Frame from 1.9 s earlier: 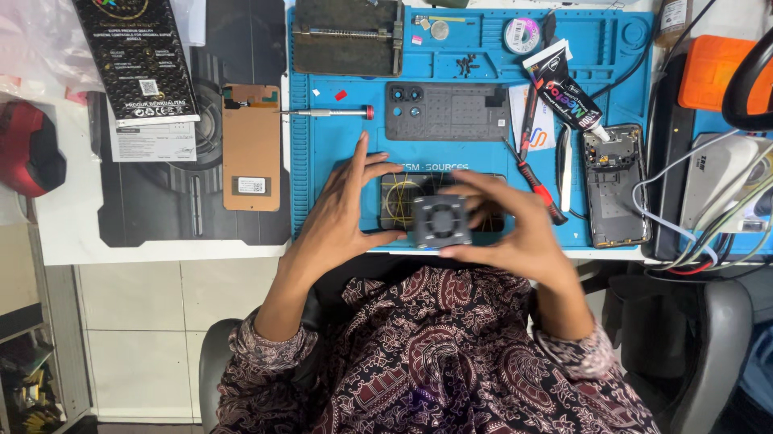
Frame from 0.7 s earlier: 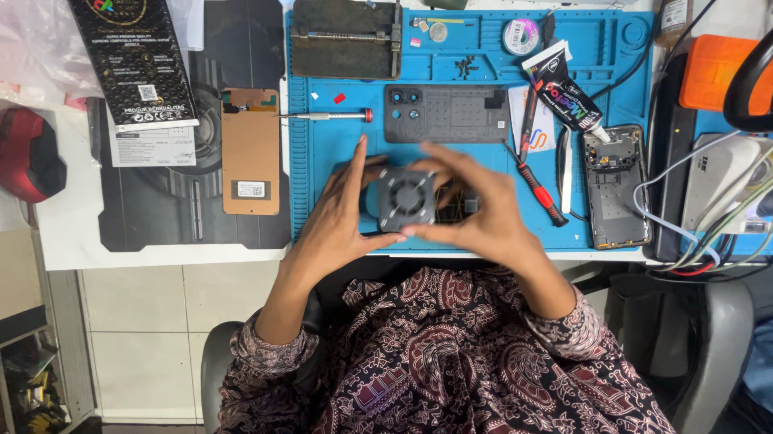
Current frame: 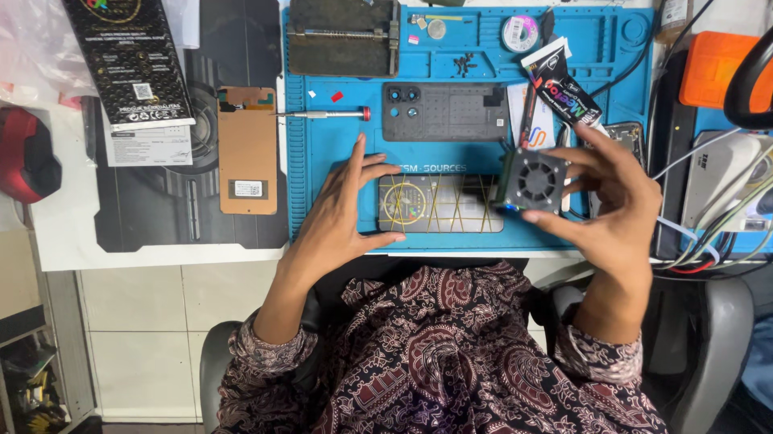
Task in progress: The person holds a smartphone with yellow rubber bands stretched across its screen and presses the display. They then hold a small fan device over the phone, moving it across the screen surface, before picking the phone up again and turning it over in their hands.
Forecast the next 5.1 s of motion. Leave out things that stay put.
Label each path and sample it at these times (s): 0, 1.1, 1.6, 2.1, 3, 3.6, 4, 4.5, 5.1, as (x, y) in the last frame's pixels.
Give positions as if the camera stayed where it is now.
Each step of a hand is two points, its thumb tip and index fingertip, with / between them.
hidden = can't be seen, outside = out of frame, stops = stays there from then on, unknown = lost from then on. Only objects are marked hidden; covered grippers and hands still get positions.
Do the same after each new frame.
small black cube-shaped fan device: (531, 182) (412, 187) (447, 160) (416, 191) (399, 225) (385, 218) (484, 162) (414, 187) (591, 135)
left hand: (404, 238)/(356, 135) (400, 240)/(355, 136) (401, 239)/(354, 135) (397, 239)/(351, 135) (398, 234)/(360, 128) (388, 229)/(359, 123) (406, 231)/(360, 125) (407, 236)/(359, 127) (395, 236)/(361, 132)
right hand: (521, 216)/(575, 127) (413, 222)/(429, 139) (436, 200)/(462, 115) (421, 227)/(433, 142) (411, 253)/(409, 177) (402, 243)/(396, 161) (474, 191)/(505, 108) (420, 216)/(428, 134) (603, 162)/(603, 92)

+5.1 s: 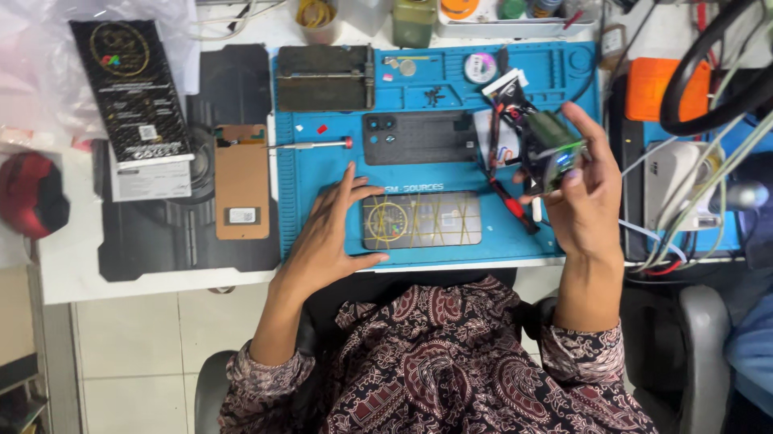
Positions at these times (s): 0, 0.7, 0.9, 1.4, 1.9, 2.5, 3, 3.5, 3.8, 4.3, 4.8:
small black cube-shaped fan device: (551, 151) (620, 119) (623, 93) (598, 95) (600, 87) (581, 92) stops
smartphone wrapped in yellow rubber bands: (423, 221) (420, 221) (435, 222) (489, 217) (425, 182) (414, 190) (395, 168) (416, 180) (422, 179) (436, 174) (449, 164)
left hand: (386, 258)/(347, 161) (377, 261)/(346, 159) (406, 263)/(362, 154) (503, 266)/(453, 162) (371, 150)/(406, 100) (354, 123)/(435, 102) (323, 105)/(410, 93) (340, 111)/(441, 112) (346, 105)/(443, 110) (351, 95)/(459, 101) (353, 84)/(464, 89)
right hand: (567, 175)/(563, 114) (610, 130)/(644, 83) (602, 121)/(647, 77) (580, 103)/(616, 63) (583, 89)/(624, 57) (494, 213)/(498, 168) (459, 250)/(480, 218) (473, 263)/(497, 242) (466, 283)/(491, 275) (492, 299)/(487, 302) (504, 283)/(506, 298)

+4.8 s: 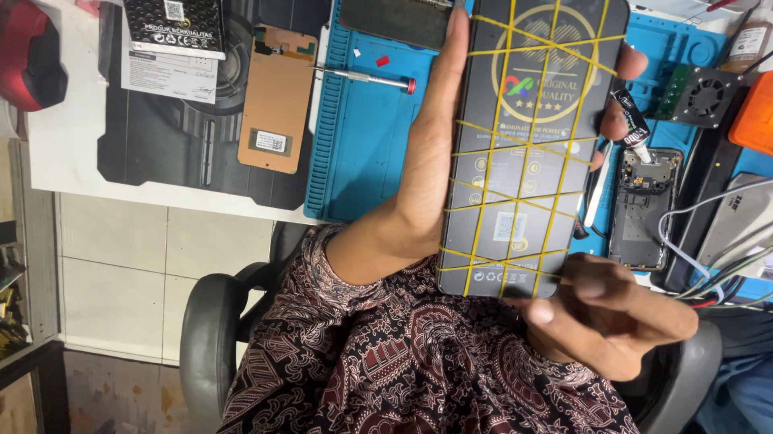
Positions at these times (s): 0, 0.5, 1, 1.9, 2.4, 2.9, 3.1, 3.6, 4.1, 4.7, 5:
smartphone wrapped in yellow rubber bands: (529, 145) (537, 141) (535, 139) (522, 198) (519, 197) (514, 181) (508, 156) (502, 151) (488, 140) (475, 132) (453, 115)
left hand: (448, 14)/(583, 59) (456, 13)/(593, 49) (444, 8)/(611, 23) (422, 153)/(613, 158) (435, 166)/(617, 165) (449, 100)/(612, 114) (454, 33)/(583, 58) (456, 28)/(564, 39) (434, 31)/(540, 25) (389, 47)/(511, 25) (383, 70)/(471, 31)
right hand: (531, 281)/(537, 301) (538, 294)/(525, 291) (500, 280)/(515, 282) (479, 239)/(544, 242) (478, 232)/(549, 227) (471, 250)/(557, 229) (470, 264)/(572, 235) (479, 278)/(590, 237) (484, 261)/(561, 224) (485, 223)/(527, 206) (445, 233)/(509, 162)

